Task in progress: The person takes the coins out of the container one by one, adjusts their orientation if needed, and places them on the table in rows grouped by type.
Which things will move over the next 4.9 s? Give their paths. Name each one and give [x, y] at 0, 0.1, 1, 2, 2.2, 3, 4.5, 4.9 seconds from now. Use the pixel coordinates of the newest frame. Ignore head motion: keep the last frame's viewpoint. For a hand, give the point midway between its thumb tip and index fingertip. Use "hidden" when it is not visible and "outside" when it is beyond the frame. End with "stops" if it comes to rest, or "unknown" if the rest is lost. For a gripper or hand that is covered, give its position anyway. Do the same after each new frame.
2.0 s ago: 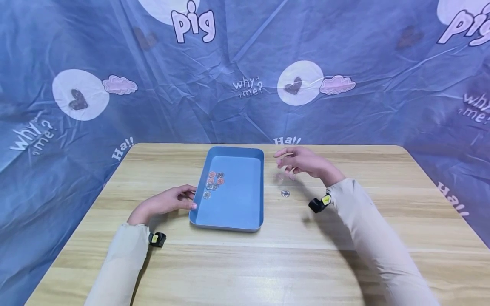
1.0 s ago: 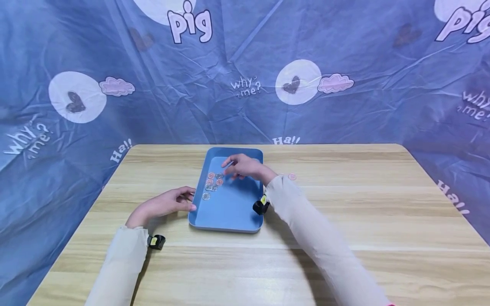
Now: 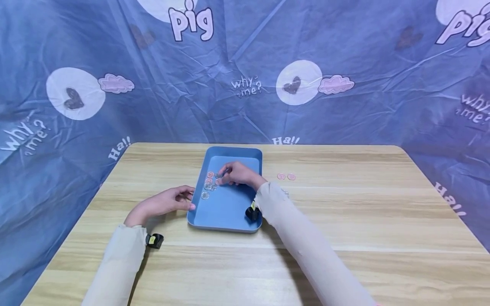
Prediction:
copper coin: [219, 181] [219, 182] [220, 183] [222, 182] [223, 181] [226, 172] [295, 175] [301, 176]
right hand: [221, 180] [221, 181] [221, 185] [225, 185] [223, 183] [228, 173] [299, 178] [306, 178]

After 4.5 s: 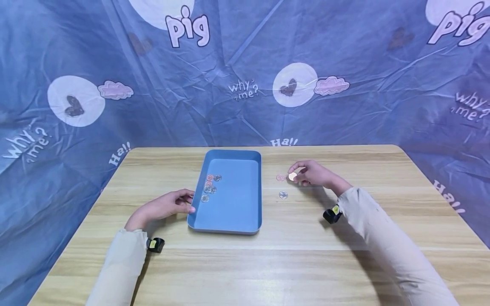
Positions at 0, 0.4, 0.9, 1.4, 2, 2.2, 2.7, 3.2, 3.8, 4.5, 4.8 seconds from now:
right hand: [297, 179] [304, 179] [304, 179] [304, 179] [304, 180] [305, 180] [307, 170] [281, 155] [232, 175] [214, 184] [213, 188]

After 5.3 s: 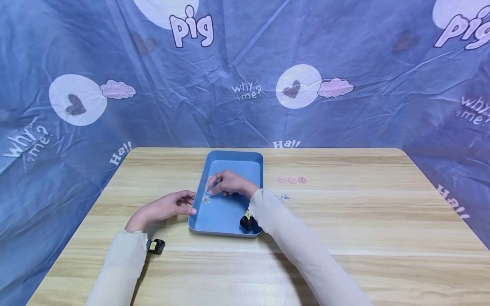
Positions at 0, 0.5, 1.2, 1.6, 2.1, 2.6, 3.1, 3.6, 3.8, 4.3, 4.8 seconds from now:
silver coin: [208, 192] [208, 192] [209, 192] [210, 192] [211, 192] [212, 192] [211, 192] [210, 189] [212, 184] [220, 174] [245, 172]
right hand: [211, 192] [212, 194] [211, 193] [213, 195] [215, 195] [215, 195] [215, 194] [214, 189] [216, 183] [224, 172] [250, 171]

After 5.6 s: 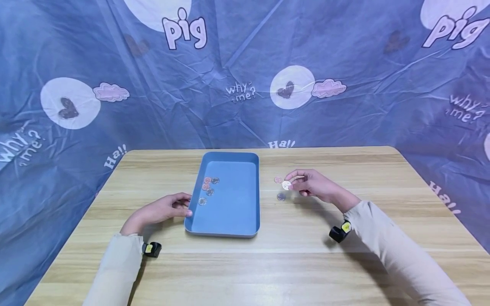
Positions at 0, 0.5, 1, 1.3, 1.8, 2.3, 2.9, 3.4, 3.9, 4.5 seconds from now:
silver coin: [287, 185] [293, 196] stops
right hand: [294, 186] [299, 196] [298, 198] [298, 197] [297, 198] [299, 199] [295, 180] [258, 172] [223, 180] [206, 195]

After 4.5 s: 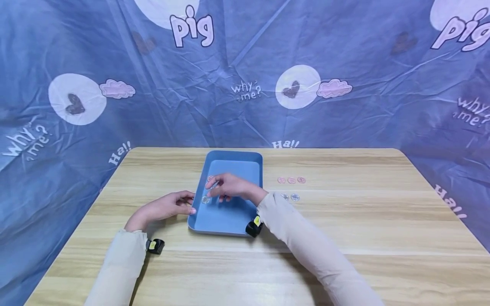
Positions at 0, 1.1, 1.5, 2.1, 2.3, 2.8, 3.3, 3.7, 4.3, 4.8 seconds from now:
right hand: [210, 193] [208, 202] [208, 203] [210, 204] [211, 205] [212, 204] [212, 204] [212, 204] [213, 200] [213, 191]

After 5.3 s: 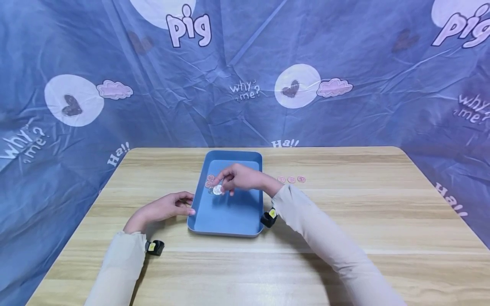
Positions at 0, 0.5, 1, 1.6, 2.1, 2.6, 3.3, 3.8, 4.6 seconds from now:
silver coin: [218, 190] [245, 181] [283, 183] [302, 192] [305, 195] stops
right hand: [221, 189] [250, 180] [289, 183] [310, 192] [313, 195] [312, 196] [312, 198] [313, 176] [258, 155]

